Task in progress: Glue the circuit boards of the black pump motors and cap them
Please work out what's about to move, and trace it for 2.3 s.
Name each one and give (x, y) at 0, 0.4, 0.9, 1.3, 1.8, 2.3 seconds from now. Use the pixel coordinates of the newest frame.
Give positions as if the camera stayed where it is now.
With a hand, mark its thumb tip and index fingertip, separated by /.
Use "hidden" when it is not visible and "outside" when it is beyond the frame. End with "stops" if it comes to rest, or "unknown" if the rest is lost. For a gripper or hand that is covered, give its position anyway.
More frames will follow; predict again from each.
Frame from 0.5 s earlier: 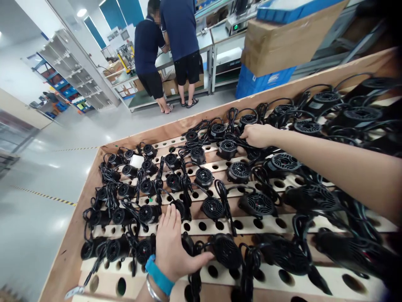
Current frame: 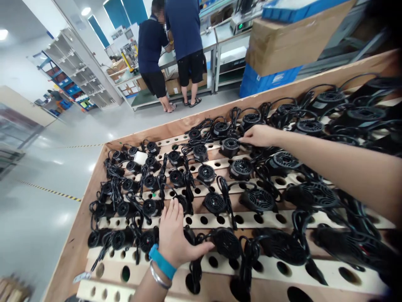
left hand: (211, 243)/(184, 202) (213, 247)/(183, 200) (207, 256)/(188, 201) (198, 263)/(177, 203) (198, 268)/(180, 206) (200, 264)/(181, 200)
right hand: (241, 136)/(246, 134) (193, 212)/(186, 209) (181, 209)/(180, 208) (185, 215)/(183, 208) (184, 216)/(181, 208) (179, 212)/(179, 201)

